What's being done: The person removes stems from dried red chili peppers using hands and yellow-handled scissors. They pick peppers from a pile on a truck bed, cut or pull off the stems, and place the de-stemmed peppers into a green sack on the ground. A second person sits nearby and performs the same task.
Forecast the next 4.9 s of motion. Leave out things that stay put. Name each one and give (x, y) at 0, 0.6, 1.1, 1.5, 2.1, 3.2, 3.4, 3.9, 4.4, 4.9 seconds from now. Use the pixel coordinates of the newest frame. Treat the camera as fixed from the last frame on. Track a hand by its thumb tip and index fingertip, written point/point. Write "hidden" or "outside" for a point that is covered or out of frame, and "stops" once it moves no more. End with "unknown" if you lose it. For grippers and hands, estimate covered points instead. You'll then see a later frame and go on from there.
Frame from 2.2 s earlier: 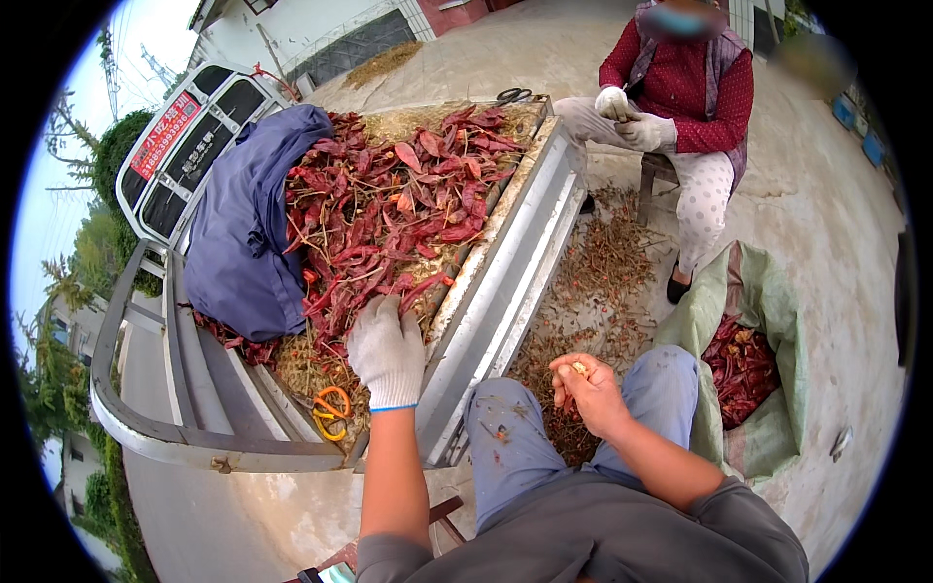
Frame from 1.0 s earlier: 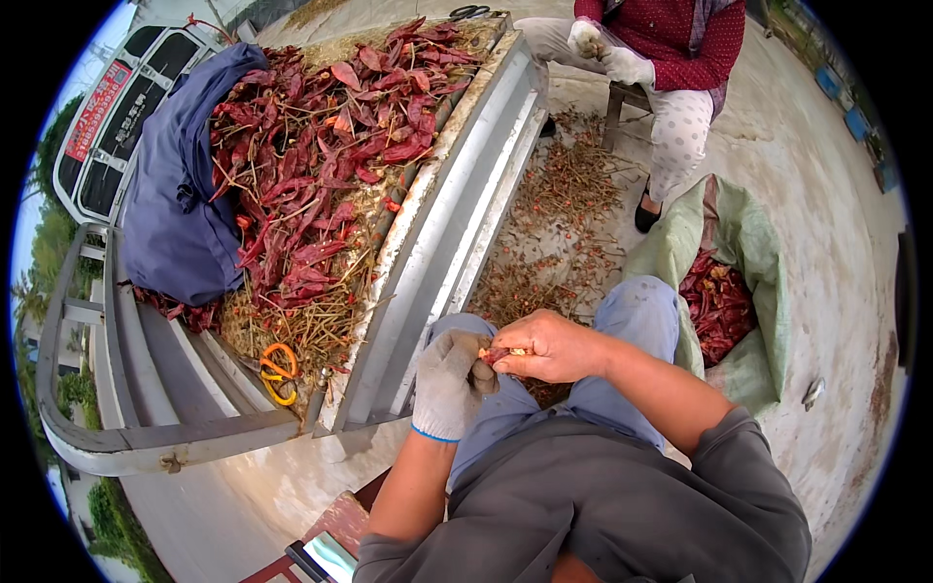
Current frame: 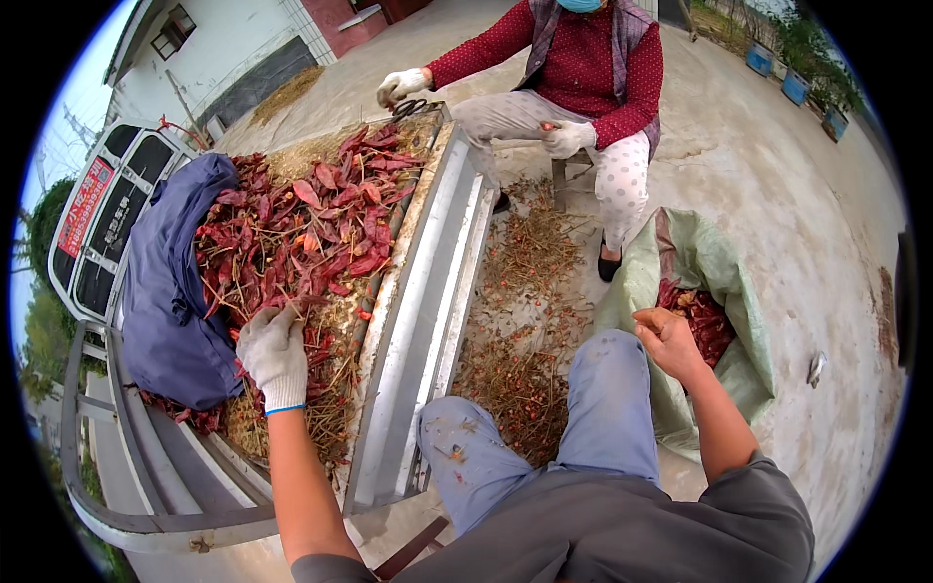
dried red chili pepper: (303, 303) (416, 404) (444, 424) (459, 407) (528, 405) (445, 409) (448, 420) (466, 418) (480, 419) hidden
left hand: (291, 324)/(287, 310) (389, 416)/(382, 394) (422, 419)/(435, 414) (435, 399)/(441, 395) (328, 402)/(328, 381) (424, 425)/(414, 406) (426, 424)/(428, 412) (433, 420)/(434, 404) (459, 433)/(455, 409) (438, 434)/(436, 412)
right hand: (639, 333)/(637, 318) (419, 427)/(409, 393) (442, 443)/(467, 427) (455, 420)/(476, 416) (519, 420)/(525, 421) (435, 423)/(436, 409) (444, 432)/(454, 419) (445, 436)/(447, 426) (461, 438)/(459, 430) (621, 338)/(626, 310)

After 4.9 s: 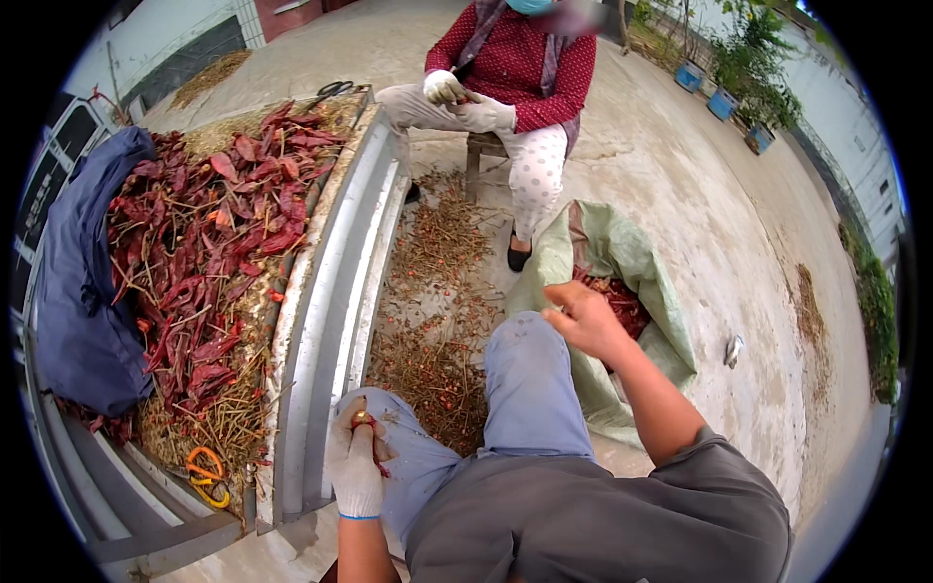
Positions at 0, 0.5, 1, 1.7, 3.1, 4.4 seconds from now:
yellow-orange handled scissors: (207, 477) (207, 477) (206, 474) (330, 487) (193, 478) (200, 474)
dried red chili pepper: (364, 426) (352, 474) (335, 491) (296, 507) (261, 519) (323, 408)
left hand: (361, 426)/(356, 403) (364, 482)/(349, 458) (341, 497)/(332, 477) (290, 512)/(292, 497) (272, 521)/(236, 499) (325, 434)/(311, 422)
right hand: (543, 316)/(547, 289) (266, 467)/(253, 449) (235, 469)/(231, 459) (376, 514)/(336, 462) (234, 496)/(232, 467) (304, 435)/(298, 413)

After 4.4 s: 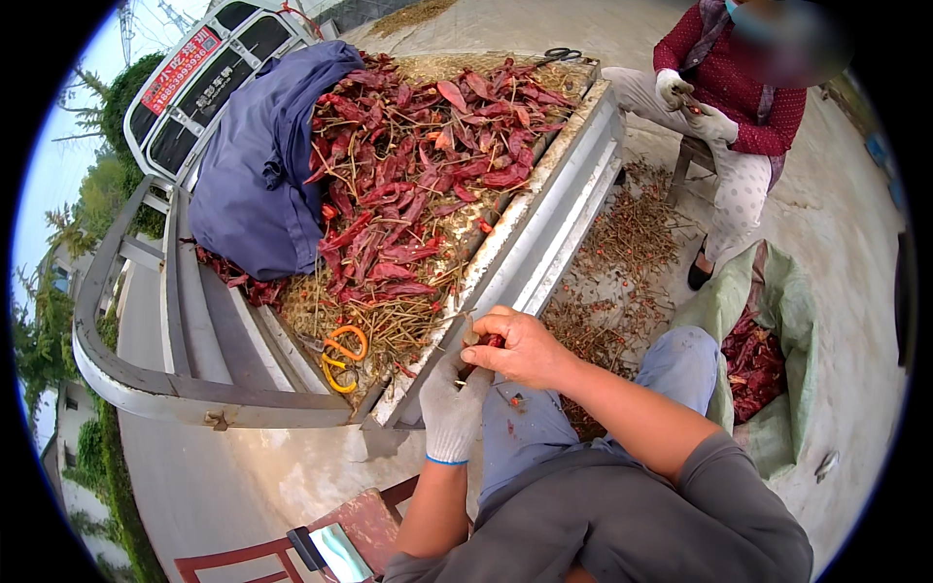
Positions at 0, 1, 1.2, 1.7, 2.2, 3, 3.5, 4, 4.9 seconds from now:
dried red chili pepper: (491, 343) (596, 360) (591, 367) (566, 367) hidden hidden hidden hidden hidden
long dried red chili pepper: hidden hidden hidden (318, 273) (511, 341) (541, 410) (559, 423) (572, 419) (584, 388)
left hand: (482, 366)/(471, 350) (422, 322)/(424, 306) (390, 274)/(401, 256) (311, 303)/(303, 289) (520, 402)/(529, 385) (519, 379)/(525, 366) (526, 390)/(538, 384) (542, 391)/(540, 379) (530, 388)/(529, 379)
right hand: (465, 358)/(465, 337) (581, 366)/(577, 364) (573, 377)/(571, 374) (550, 377)/(551, 372) (514, 334)/(506, 346) (527, 372)/(535, 385) (546, 394)/(550, 405) (550, 390)/(549, 402) (600, 371)/(598, 367)

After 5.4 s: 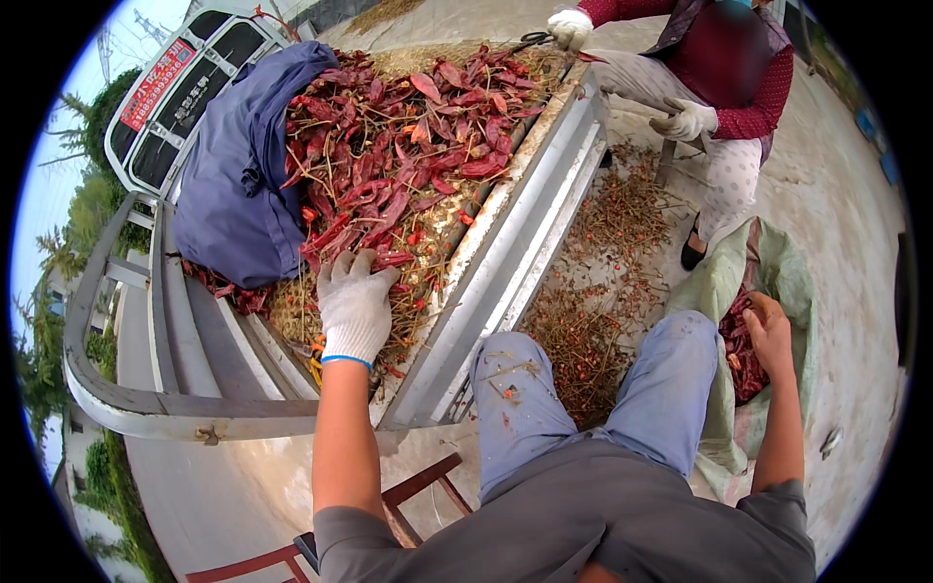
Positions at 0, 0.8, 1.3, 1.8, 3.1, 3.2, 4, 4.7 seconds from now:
dried red chili pepper: (435, 321) (524, 376) (526, 371) (523, 370) hidden hidden hidden hidden
dried red chili pepper: hidden hidden hidden hidden (330, 287) (330, 290) (430, 333) (472, 353)
left hand: (375, 289)/(383, 271) (511, 388)/(518, 370) (511, 375)/(513, 372) (504, 363)/(511, 368) (320, 307)/(316, 293) (322, 310)/(317, 295) (423, 367)/(414, 344) (443, 367)/(439, 357)
right hand: (750, 316)/(756, 296) (502, 347)/(487, 356) (526, 379)/(539, 373) (523, 380)/(544, 381) (560, 382)/(554, 380) (553, 381)/(548, 380) (439, 335)/(443, 346) (462, 374)/(465, 357)

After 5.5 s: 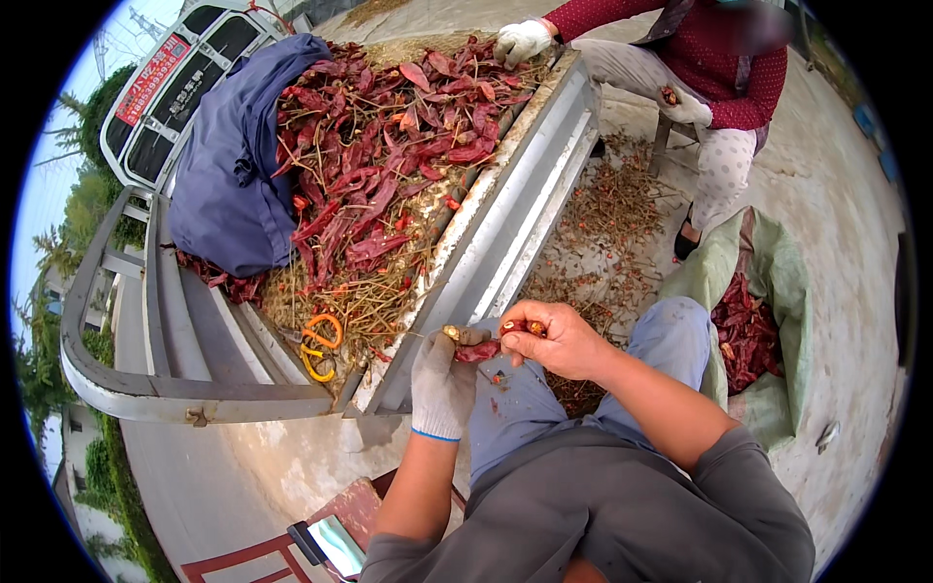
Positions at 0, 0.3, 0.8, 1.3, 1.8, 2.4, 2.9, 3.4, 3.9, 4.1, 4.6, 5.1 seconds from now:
dried red chili pepper: (535, 328) (550, 326) (574, 323) (556, 352) (654, 311) hidden hidden hidden hidden hidden hidden hidden
dried red chili pepper: (478, 351) (519, 351) (550, 348) (538, 353) (634, 310) hidden hidden hidden hidden hidden hidden hidden
dried red chili pepper: hidden hidden hidden hidden (368, 251) (371, 246) (496, 321) (535, 328) hidden hidden hidden hidden
bunch of dried red chili peppers: hidden hidden hidden hidden hidden hidden hidden hidden (481, 343) (500, 353) (534, 389) (536, 365)
left hand: (449, 339)/(461, 332) (473, 335)/(491, 330) (517, 349)/(509, 327) (512, 361)/(524, 359) (510, 346)/(511, 326) (348, 263)/(342, 257) (450, 312)/(449, 293) (335, 281)/(328, 279) (441, 352)/(446, 345) (470, 359)/(469, 348) (504, 414)/(503, 415) (508, 395)/(500, 389)
right hand: (497, 351)/(496, 344) (507, 361)/(511, 343) (543, 337)/(536, 333) (524, 374)/(536, 373) (627, 325)/(624, 316) (709, 312)/(712, 288) (502, 338)/(492, 318) (527, 340)/(511, 335) (485, 348)/(468, 326) (504, 362)/(491, 347) (518, 417)/(538, 427) (518, 394)/(538, 399)

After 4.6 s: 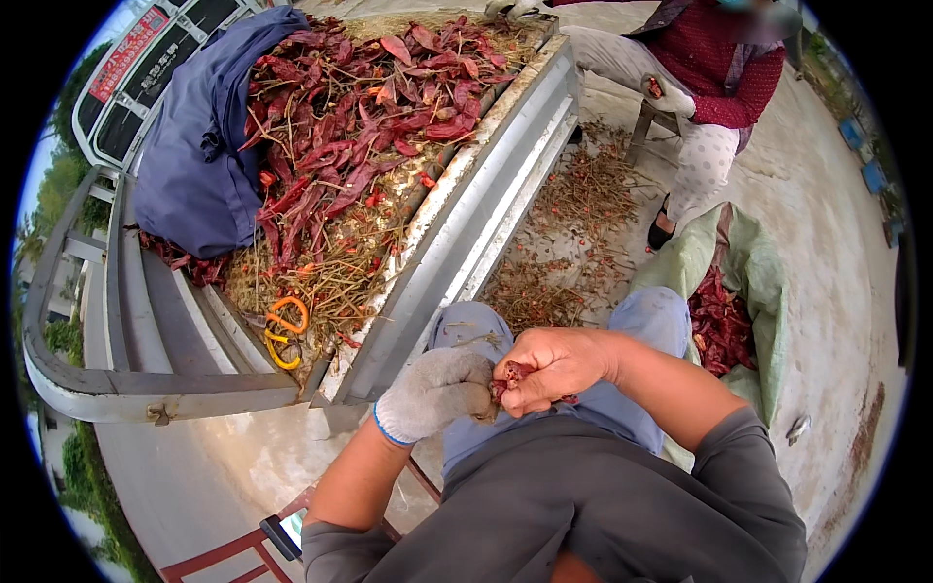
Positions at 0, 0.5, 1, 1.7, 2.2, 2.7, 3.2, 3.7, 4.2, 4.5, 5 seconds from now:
bunch of dried red chili peppers: (513, 377) (514, 352) (549, 352) (547, 341) (537, 358) (543, 356) (594, 311) hidden hidden hidden hidden
dried red chili pepper: hidden hidden hidden hidden hidden hidden hidden (303, 217) (288, 246) (293, 271) hidden
left hand: (481, 403)/(479, 404) (484, 383)/(475, 377) (496, 374)/(500, 372) (523, 358)/(522, 324) (509, 353)/(514, 340) (481, 348)/(487, 338) (491, 339)/(494, 317) (300, 240)/(284, 224) (279, 275)/(270, 272) (288, 308)/(281, 312) (322, 291)/(326, 262)
right hand: (497, 407)/(518, 417) (496, 382)/(516, 388) (546, 351)/(535, 375) (527, 351)/(523, 363) (529, 367)/(529, 357) (539, 360)/(520, 338) (578, 309)/(563, 308) (731, 302)/(739, 282) (639, 289)/(637, 275) (529, 310)/(523, 294) (486, 339)/(481, 325)

